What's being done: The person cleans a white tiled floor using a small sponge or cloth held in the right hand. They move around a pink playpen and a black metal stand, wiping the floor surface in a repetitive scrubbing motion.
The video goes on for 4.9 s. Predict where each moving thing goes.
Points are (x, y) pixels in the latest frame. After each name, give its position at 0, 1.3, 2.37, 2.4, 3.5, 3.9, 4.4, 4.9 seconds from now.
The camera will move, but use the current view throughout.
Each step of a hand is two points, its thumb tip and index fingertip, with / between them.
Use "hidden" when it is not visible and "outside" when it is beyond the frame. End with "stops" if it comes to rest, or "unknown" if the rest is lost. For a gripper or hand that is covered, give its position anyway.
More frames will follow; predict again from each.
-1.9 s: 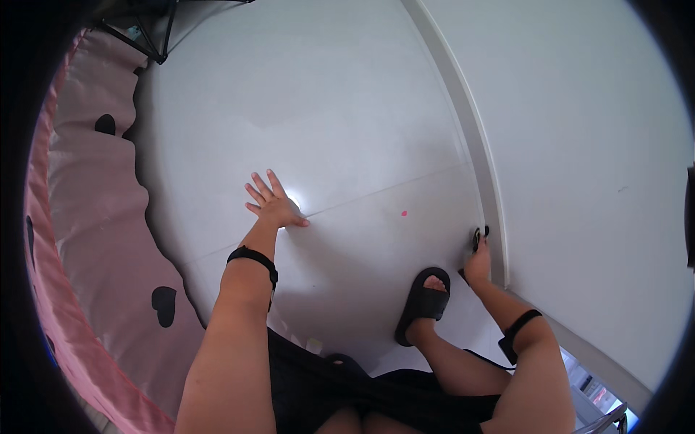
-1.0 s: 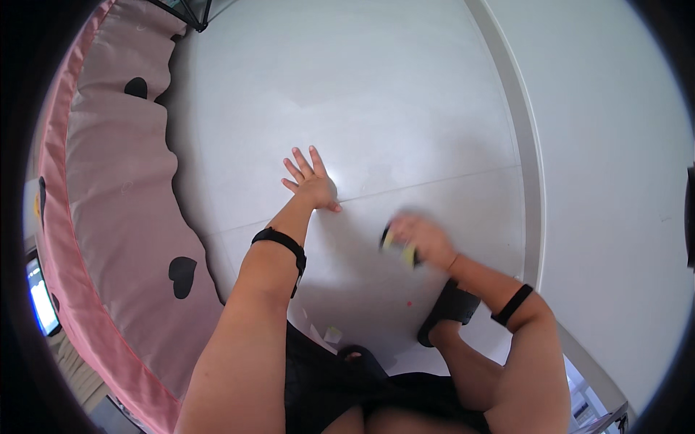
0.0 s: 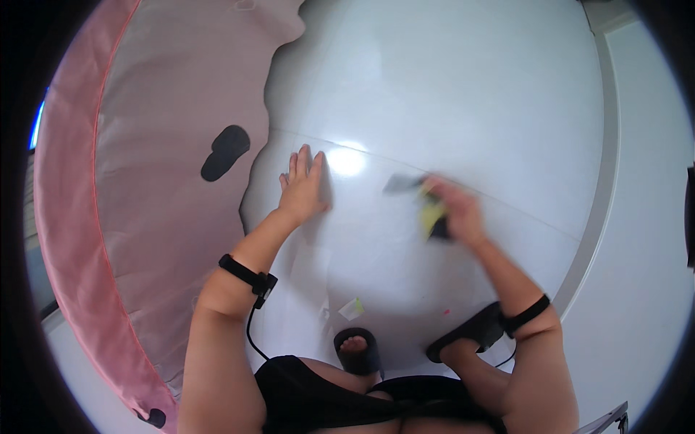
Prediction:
black and yellow-green cloth: (433, 208) (331, 130) (336, 196) (327, 222) (460, 309) (446, 222) (346, 298) (428, 193)
small white and green wrapper: (351, 309) (351, 309) (351, 309) (351, 309) (351, 309) (351, 309) (355, 326) (384, 395)
left hand: (324, 206)/(324, 155) (252, 260)/(256, 234) (306, 280)/(280, 225) (305, 279)/(280, 224) (326, 351)/(304, 328) (315, 329)/(276, 300) unknown
right hand: (456, 198)/(444, 185) (325, 147)/(309, 139) (327, 203)/(313, 202) (332, 227)/(319, 228) (476, 290)/(457, 280) (455, 217)/(446, 199) (350, 304)/(336, 301) (433, 185)/(432, 166)

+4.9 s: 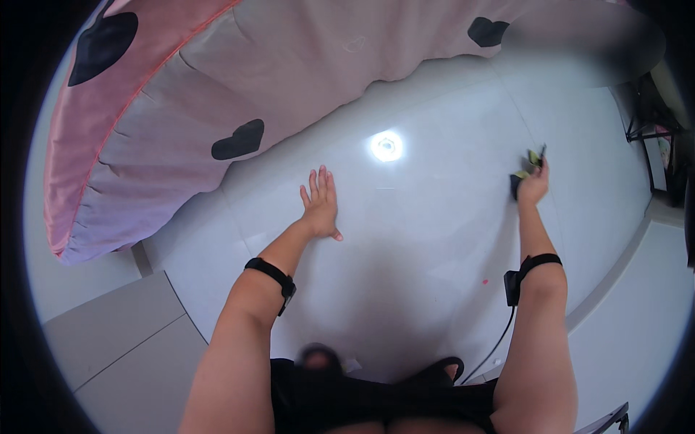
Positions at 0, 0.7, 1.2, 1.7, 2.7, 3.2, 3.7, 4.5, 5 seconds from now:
black and yellow-green cloth: (525, 174) (347, 163) (360, 234) (344, 245) (440, 174) (405, 204) (465, 123) (362, 187) (364, 180)
left hand: (341, 239)/(329, 173) (334, 223)/(327, 183) (299, 257)/(279, 204) (302, 258)/(282, 205) (303, 257)/(283, 203) (301, 256)/(281, 202) (302, 261)/(283, 209) (302, 248)/(281, 201) (390, 177)/(373, 148)
right hand: (535, 168)/(540, 157) (344, 173)/(327, 161) (370, 236)/(357, 229) (347, 247)/(333, 239) (413, 180)/(437, 151) (405, 209)/(396, 191) (455, 116)/(460, 112) (424, 181)/(433, 160) (429, 190)/(435, 169)

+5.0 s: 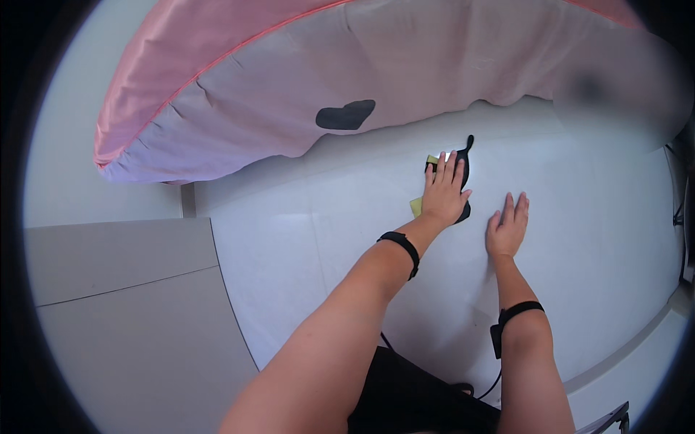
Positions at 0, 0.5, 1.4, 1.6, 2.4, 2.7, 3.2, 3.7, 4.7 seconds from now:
black and yellow-green cloth: (445, 187) (326, 176) (258, 272) (290, 223) (334, 202) (302, 208) (418, 246) (334, 199) (492, 200)
left hand: (469, 190)/(461, 159) (342, 164)/(321, 146) (259, 257)/(242, 265) (304, 216)/(279, 205) (350, 202)/(338, 178) (307, 209)/(296, 191) (429, 260)/(447, 239) (352, 192)/(337, 169) (451, 218)/(458, 200)
right hand: (500, 213)/(511, 194) (510, 213)/(519, 193) (497, 217)/(510, 197) (493, 216)/(506, 196) (492, 218)/(505, 197) (487, 218)/(501, 197) (488, 229)/(501, 208) (501, 249)/(515, 229) (468, 203)/(480, 175)

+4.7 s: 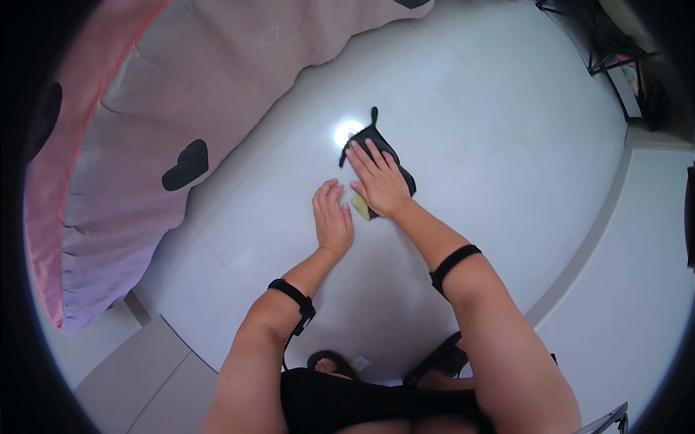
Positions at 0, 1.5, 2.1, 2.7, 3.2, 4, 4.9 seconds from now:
black and yellow-green cloth: (377, 166) (526, 294) (480, 218) (385, 106) (364, 289) (496, 153) (477, 195)
left hand: (343, 206)/(340, 186) (338, 209)/(337, 193) (346, 212)/(341, 196) (352, 213)/(341, 195) (324, 198)/(312, 183) (348, 240)/(309, 180) (341, 204)/(321, 173)
right hand: (353, 183)/(351, 150) (526, 285)/(543, 285) unknown

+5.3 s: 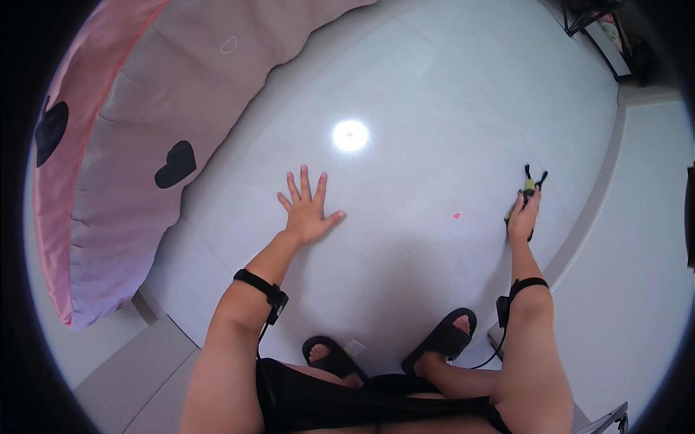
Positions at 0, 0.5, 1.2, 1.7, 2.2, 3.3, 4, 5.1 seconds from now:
black and yellow-green cloth: (526, 202) (369, 229) (546, 221) (359, 295) (541, 246) (445, 75) (411, 79) (362, 174)
tiny pink scrap: (457, 216) (457, 216) (457, 216) (315, 293) (308, 311) stops
left hand: (342, 215)/(322, 175) (337, 204)/(323, 175) (348, 199)/(351, 174) (348, 190)/(350, 166) (342, 199)/(334, 165) (342, 238)/(300, 178) (337, 236)/(298, 177) (286, 234)/(286, 221)
right hand: (520, 194)/(529, 187) (364, 238)/(354, 233) (544, 214)/(551, 203) (360, 300)/(348, 295) (545, 238)/(553, 230) (439, 75)/(435, 62) (403, 82)/(394, 65) (369, 170)/(356, 163)

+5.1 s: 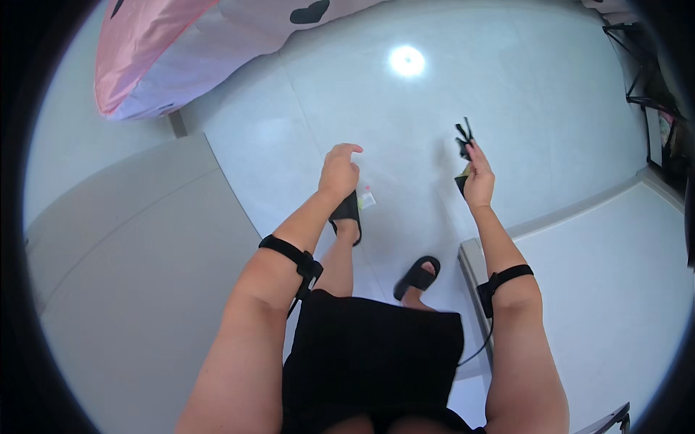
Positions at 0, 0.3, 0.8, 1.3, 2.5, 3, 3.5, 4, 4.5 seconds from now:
black and yellow-green cloth: (466, 161) (503, 185) (510, 186) (503, 128) (376, 95) (448, 36) (336, 79) (375, 66) (393, 12)
small white paper scrap: hidden hidden hidden hidden (372, 118) (325, 174) stops
left hand: (351, 165)/(359, 150) (349, 174)/(354, 157) (346, 147)/(342, 126) (330, 113)/(316, 98) (336, 135)/(304, 106) (338, 134)/(308, 105) (342, 134)/(313, 105) (337, 126)/(304, 105) (322, 137)/(286, 129)
right hand: (475, 162)/(469, 145) (505, 183)/(511, 170) (510, 185)/(521, 183) (495, 132)/(501, 120) (378, 100)/(369, 95) (452, 32)/(449, 21) (342, 84)/(331, 81) (380, 57)/(367, 54) (393, 16)/(388, 4)

